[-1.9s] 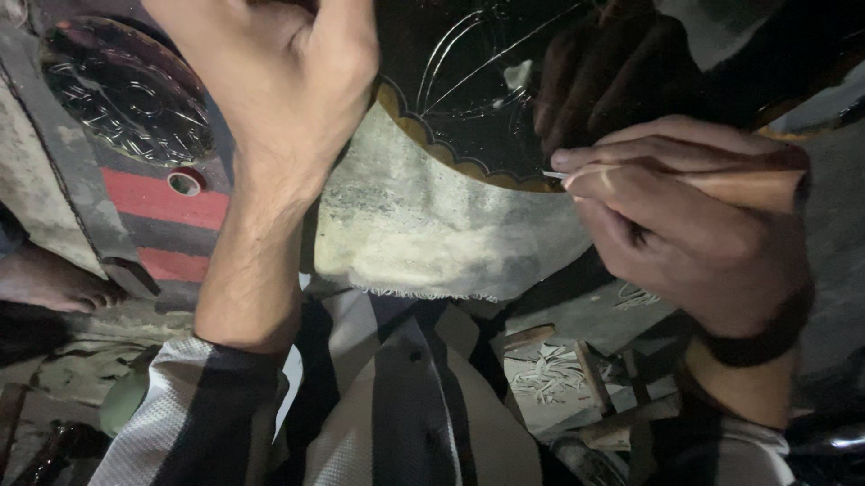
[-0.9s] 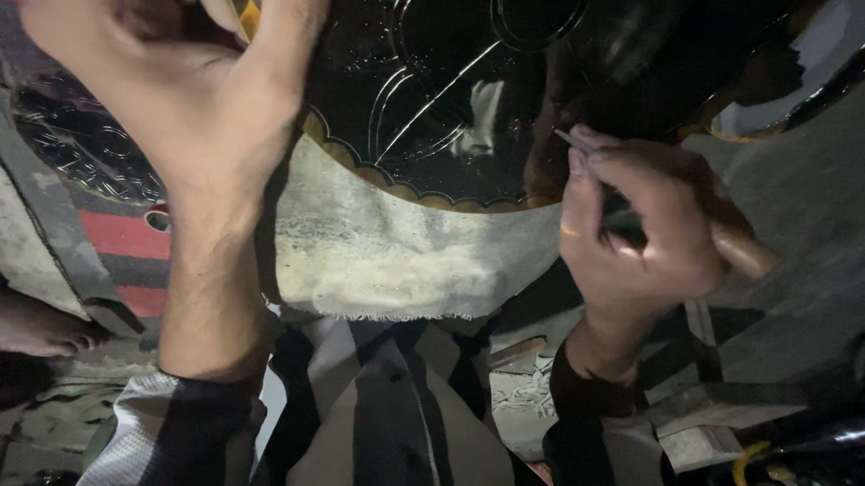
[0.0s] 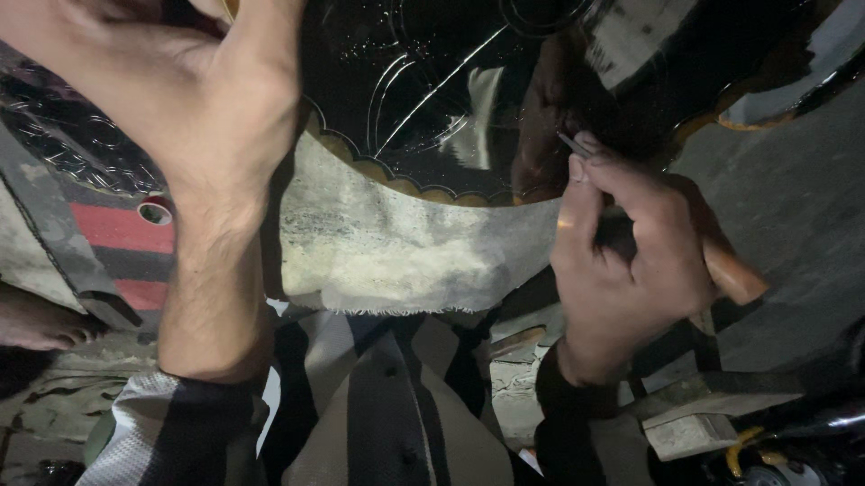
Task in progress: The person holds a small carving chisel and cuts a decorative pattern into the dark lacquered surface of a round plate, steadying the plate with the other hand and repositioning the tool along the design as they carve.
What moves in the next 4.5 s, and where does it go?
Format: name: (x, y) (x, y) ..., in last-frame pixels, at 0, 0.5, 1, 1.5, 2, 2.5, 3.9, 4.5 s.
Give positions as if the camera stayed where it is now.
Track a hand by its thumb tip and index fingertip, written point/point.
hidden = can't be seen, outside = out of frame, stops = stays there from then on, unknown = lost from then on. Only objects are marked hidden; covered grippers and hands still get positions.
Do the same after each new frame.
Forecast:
wooden-handled carving chisel: (665, 216) (644, 234) (631, 245) (612, 257) (594, 267) (674, 219) (564, 197) (569, 194)
large black lacquered plate with scalloped amber rim: (516, 72) (517, 73) (515, 76) (511, 79) (512, 78) (516, 74) (464, 73) (466, 86)
left hand: outside outside outside outside outside outside outside/(241, 15) outside/(256, 50)
right hand: (581, 159)/(600, 158) (567, 178)/(583, 180) (559, 190)/(570, 192) (543, 203)/(557, 205) (526, 213)/(538, 216) (609, 195)/(630, 191) (493, 147)/(487, 152) (465, 171)/(475, 179)

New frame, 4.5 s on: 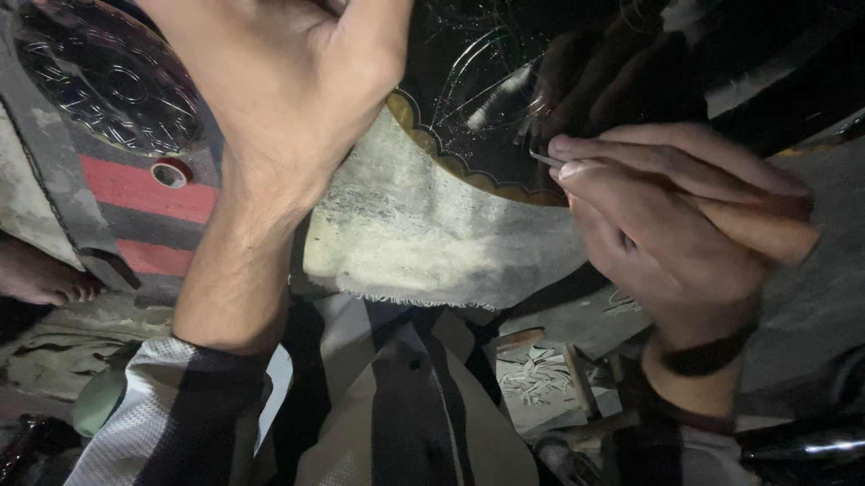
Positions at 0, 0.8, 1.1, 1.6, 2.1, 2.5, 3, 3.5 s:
wooden-handled carving chisel: (679, 203) (683, 212) (689, 212) (717, 209) (766, 220) (763, 221) (765, 233) (738, 246)
large black lacquered plate with scalloped amber rim: (574, 73) (578, 83) (577, 82) (591, 80) (608, 62) (600, 63) stops
left hand: outside/(350, 7) outside/(338, 14) outside/(327, 8) outside outside outside outside/(342, 14) outside/(339, 11)
right hand: (554, 166)/(571, 175) (562, 186)/(576, 188) (569, 199)/(580, 193) (609, 195)/(626, 180) (683, 173)/(705, 181) (693, 144)/(708, 163) (683, 154)/(701, 168) (662, 173)/(683, 184)

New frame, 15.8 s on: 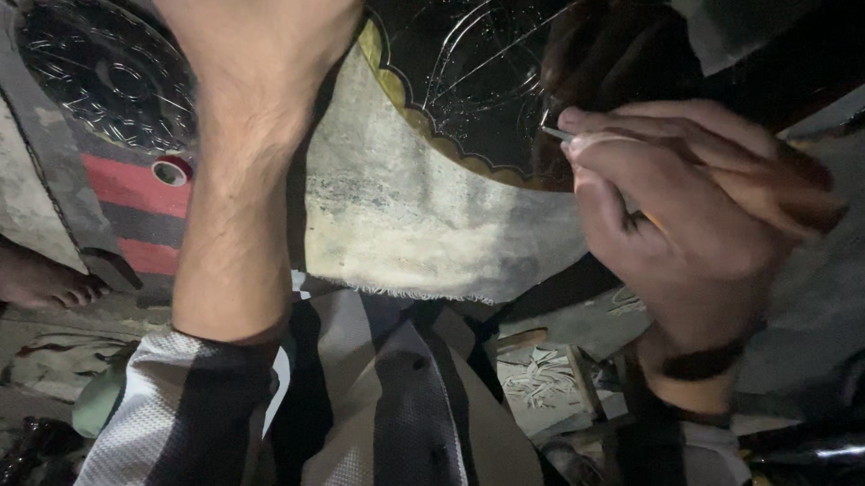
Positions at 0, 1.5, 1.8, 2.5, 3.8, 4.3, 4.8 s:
wooden-handled carving chisel: (696, 180) (753, 215) (720, 206) (714, 205) (864, 191) (717, 239) (702, 152)
large black lacquered plate with scalloped amber rim: hidden hidden (574, 46) (572, 42) (570, 12) (571, 40) (580, 33)
right hand: (576, 148)/(581, 148) (663, 145)/(688, 157) (649, 130)/(670, 142) (639, 134)/(660, 144) (753, 118)/(780, 139) (629, 212)/(656, 213) (587, 123)/(601, 111)

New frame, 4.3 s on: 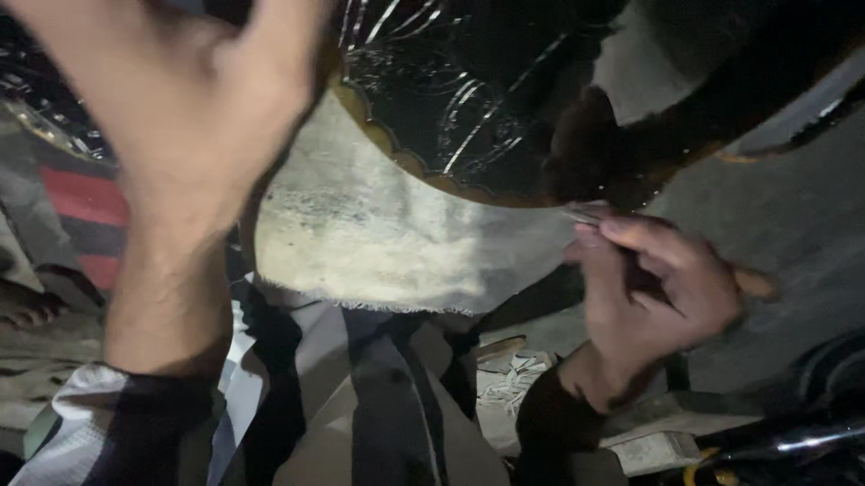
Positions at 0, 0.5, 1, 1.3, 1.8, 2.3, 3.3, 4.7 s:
wooden-handled carving chisel: (673, 252) (656, 177) (645, 186) (645, 183) (649, 196) (637, 205) (676, 179) (669, 203)
left hand: (238, 11)/(220, 53) (314, 28)/(288, 59) outside/(288, 38) outside/(279, 39) outside/(260, 34) (228, 0)/(238, 50) outside/(195, 13) outside/(231, 2)
right hand: (596, 228)/(620, 229) (556, 149)/(568, 139) (556, 129)/(559, 150) (555, 130)/(552, 132) (552, 157)/(563, 165) (541, 172)/(580, 145) (620, 136)/(649, 139) (577, 168)/(603, 169)

